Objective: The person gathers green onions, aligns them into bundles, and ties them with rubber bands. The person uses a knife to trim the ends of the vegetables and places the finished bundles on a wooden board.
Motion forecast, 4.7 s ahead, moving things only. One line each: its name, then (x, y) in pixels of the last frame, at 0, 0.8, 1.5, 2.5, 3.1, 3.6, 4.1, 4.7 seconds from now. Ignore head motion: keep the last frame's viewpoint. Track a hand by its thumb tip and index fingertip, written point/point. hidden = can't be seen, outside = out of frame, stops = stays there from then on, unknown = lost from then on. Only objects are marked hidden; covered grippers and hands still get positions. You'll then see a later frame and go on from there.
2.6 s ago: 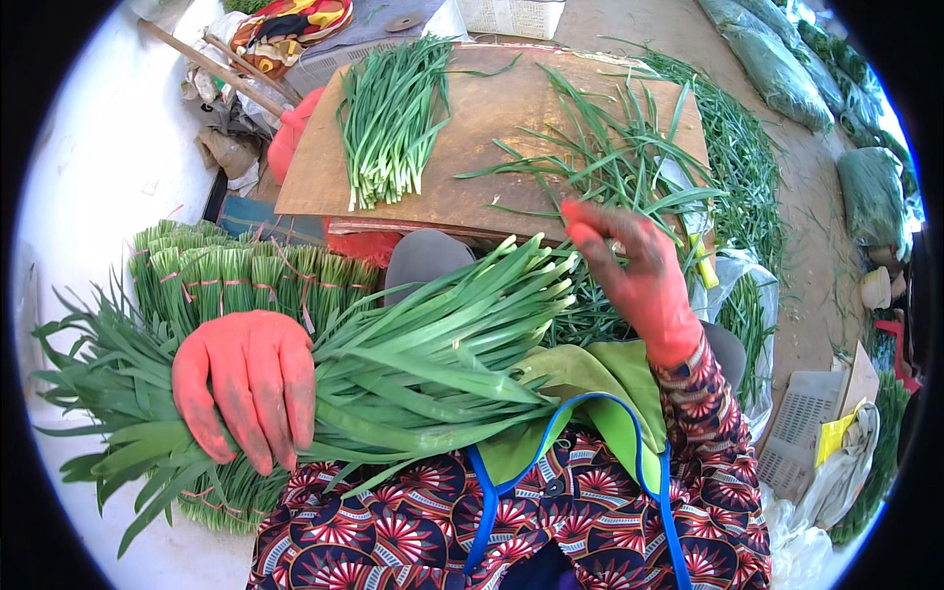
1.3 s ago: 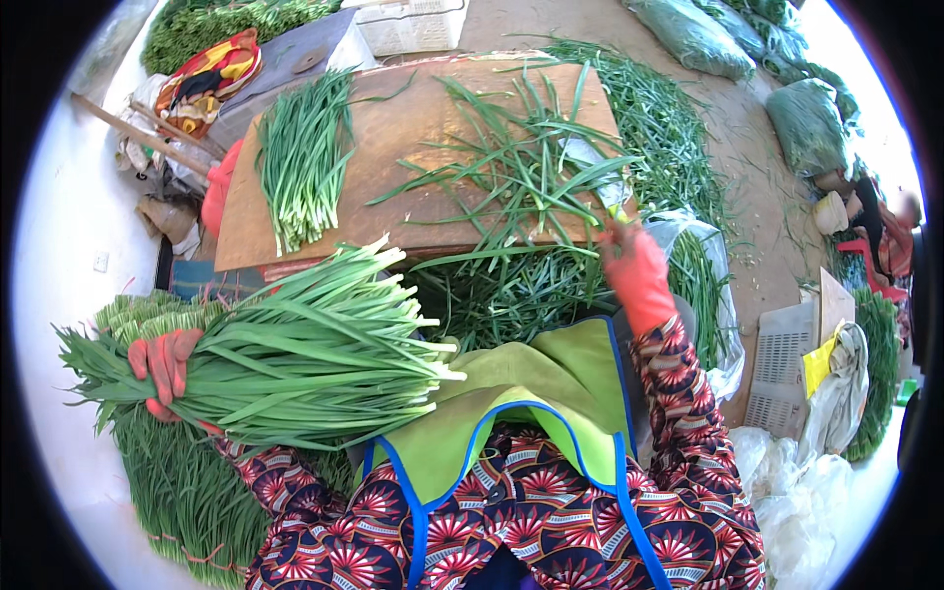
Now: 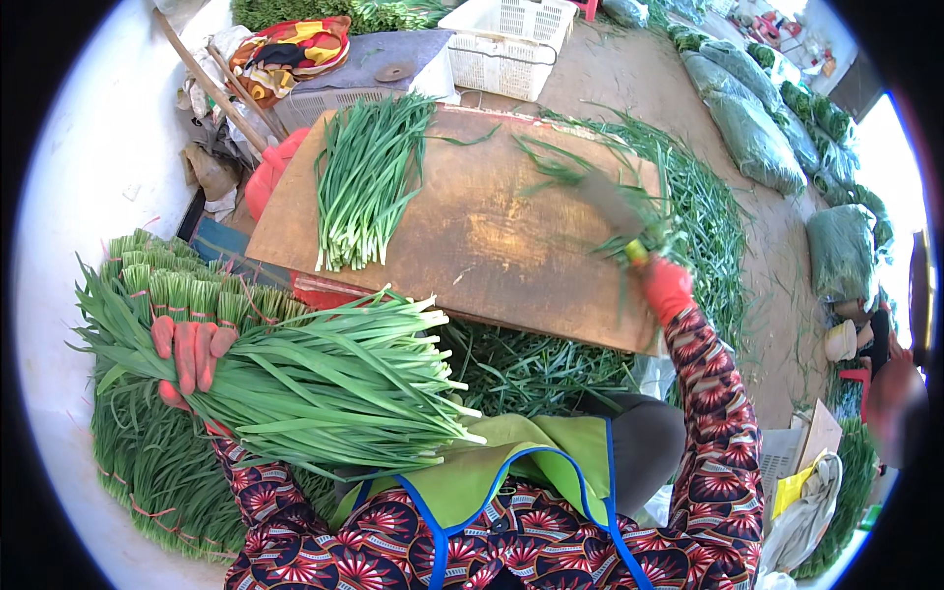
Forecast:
large bunch of green onions: (310, 381) (350, 420) (471, 292) (508, 237) (493, 239) (511, 240) (498, 240) (506, 237)
cleaver with yellow handle: (621, 224) (589, 244) (605, 266) stops
left hand: (167, 396)/(164, 357) (192, 465)/(189, 446) (421, 150)/(465, 133) (503, 260)/(469, 241) (438, 250)/(435, 248) (476, 254)/(454, 234) (441, 266)/(450, 261) (491, 298)/(484, 257)
right hand: (638, 265)/(652, 267) (598, 289)/(613, 290) (603, 343)/(529, 289) (525, 286)/(556, 262) (532, 283)/(574, 268) (514, 349)/(527, 353) (716, 237)/(747, 234) (506, 284)/(563, 228)

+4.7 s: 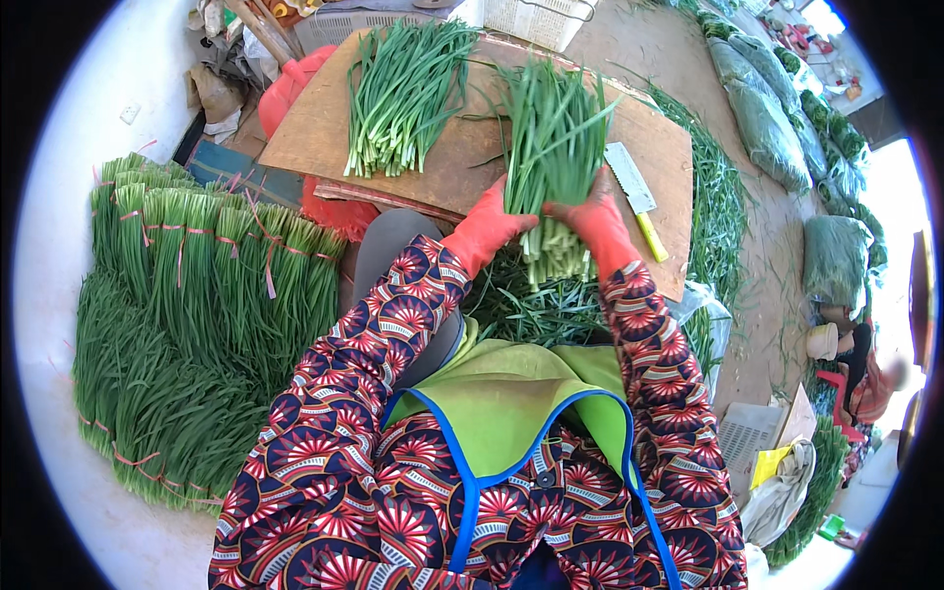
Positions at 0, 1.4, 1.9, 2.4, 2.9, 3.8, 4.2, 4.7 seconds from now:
large bunch of green onions: (553, 162) (556, 169) (570, 176) (556, 175) (569, 177) stops
left hand: (534, 218)/(528, 179) (500, 189)/(490, 191) (531, 215)/(507, 178) (506, 211)/(492, 186) (496, 192)/(441, 176) (486, 171)/(468, 162) (475, 174)/(465, 164) (486, 182)/(451, 159)
right hand: (546, 208)/(604, 166) (603, 240)/(615, 226) (522, 287)/(536, 297) (611, 359)/(606, 377) (709, 222)/(731, 222) (565, 293)/(566, 301) (568, 287)/(566, 292) (558, 273)/(553, 279)

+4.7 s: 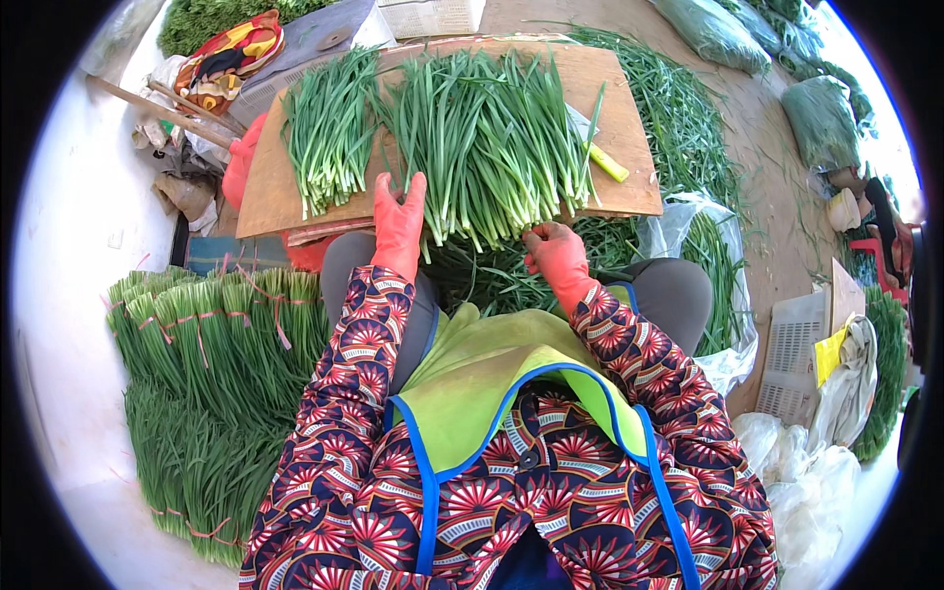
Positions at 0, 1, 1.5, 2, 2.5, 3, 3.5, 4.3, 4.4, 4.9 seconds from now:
large bunch of green onions: (487, 143) (489, 140) (490, 140) (480, 137) (488, 140) (481, 142) (484, 145) (482, 148) (473, 151) (467, 145)
left hand: (422, 179)/(389, 172) (486, 166)/(407, 154) (487, 180)/(419, 142) (477, 180)/(410, 151) (449, 159)/(387, 140) (486, 163)/(403, 145) (452, 176)/(392, 166) (434, 181)/(410, 171) (429, 185)/(392, 187) (429, 197)/(410, 193)
right hand: (526, 235)/(526, 242) (613, 170)/(622, 171) (554, 179)/(569, 182) (562, 173)/(567, 172) (652, 127)/(635, 131) (545, 170)/(582, 158) (556, 173)/(575, 163) (537, 183)/(555, 167) (526, 183)/(536, 170) (513, 179)/(570, 133)

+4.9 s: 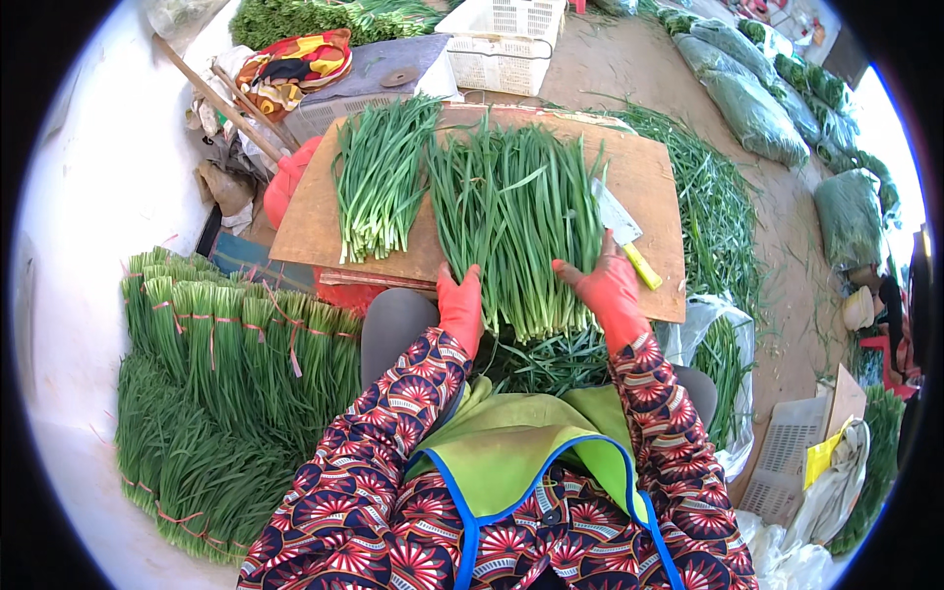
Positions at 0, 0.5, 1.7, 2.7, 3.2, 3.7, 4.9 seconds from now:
left hand: (473, 267)/(454, 257) (488, 281)/(460, 266) (469, 264)/(443, 250) (482, 257)/(446, 244) (525, 269)/(466, 224) (508, 261)/(461, 228) (500, 254)/(449, 231)
right hand: (557, 269)/(618, 231) (492, 182)/(494, 181) (585, 345)/(573, 335) (534, 349)/(524, 348) (566, 275)/(602, 246) (531, 314)/(527, 300) (703, 232)/(694, 215)

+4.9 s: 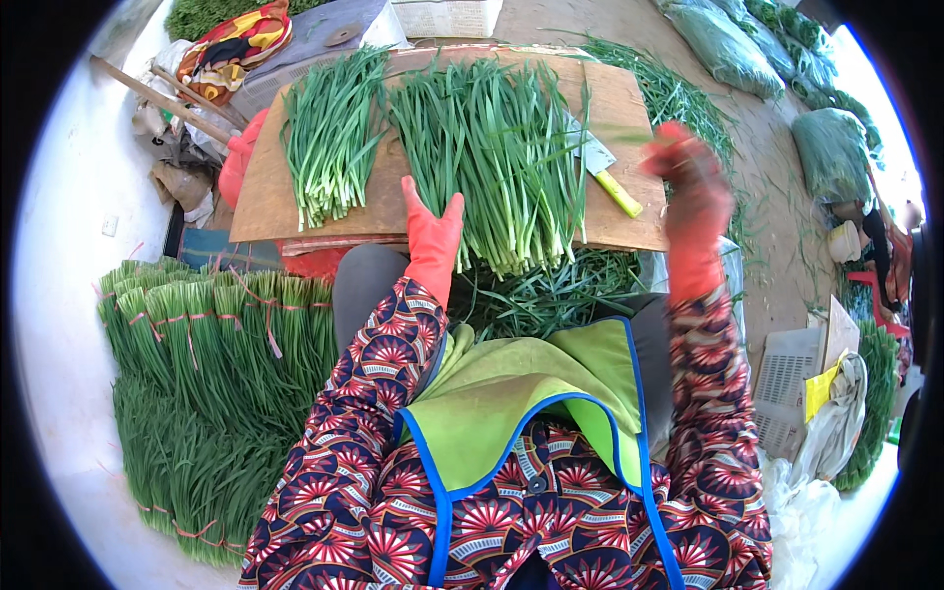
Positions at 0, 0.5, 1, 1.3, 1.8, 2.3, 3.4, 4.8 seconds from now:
large bunch of green onions: (490, 162) (492, 163) (494, 164) (486, 163) (491, 227) (538, 54) (513, 267) (476, 152)
left hand: (459, 196)/(403, 180) (479, 184)/(403, 175) (475, 199)/(408, 175) (463, 181)/(399, 181) (472, 250)/(480, 244) (528, 178)/(475, 84) (511, 232)/(529, 246) (465, 119)/(462, 135)
right hand: (677, 150)/(664, 134) (609, 185)/(615, 184) (581, 207)/(603, 191) (519, 187)/(562, 173) (526, 253)/(507, 254) (517, 223)/(532, 141) (519, 236)/(501, 249) (485, 114)/(490, 131)

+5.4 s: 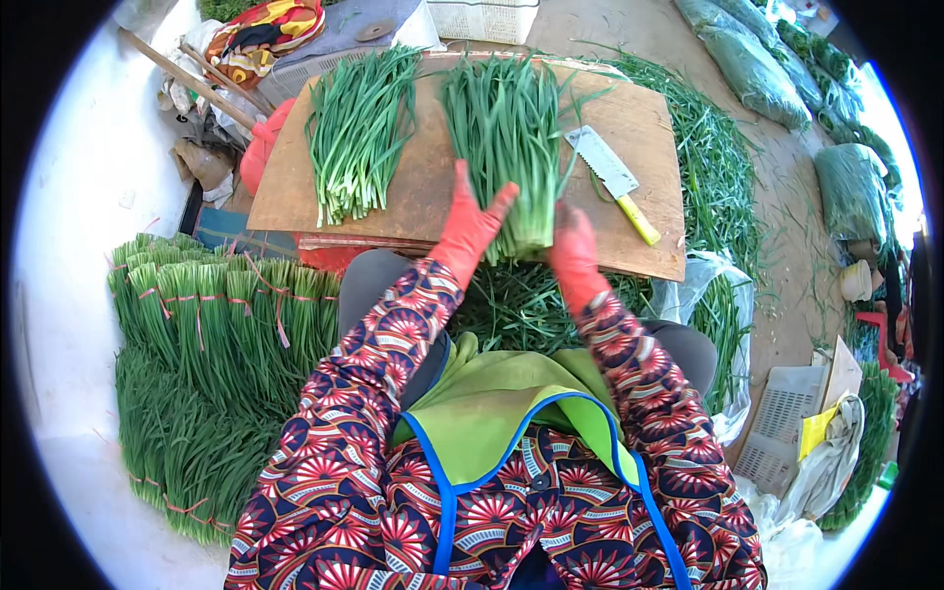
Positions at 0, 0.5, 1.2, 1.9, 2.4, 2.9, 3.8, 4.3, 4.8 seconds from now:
left hand: (508, 195)/(449, 165) (487, 180)/(443, 157) (522, 144)/(537, 125) (523, 101)/(535, 92) (543, 191)/(556, 169) (541, 189)/(563, 172) (426, 147)/(397, 137) (492, 184)/(447, 159) (482, 181)/(452, 160)
right hand: (552, 202)/(550, 208) (550, 221)/(560, 208) (557, 228)/(569, 219) (575, 219)/(569, 218) (527, 262)/(537, 257) (543, 247)/(551, 231) (606, 214)/(611, 209) (572, 214)/(577, 196) (494, 276)/(483, 263)

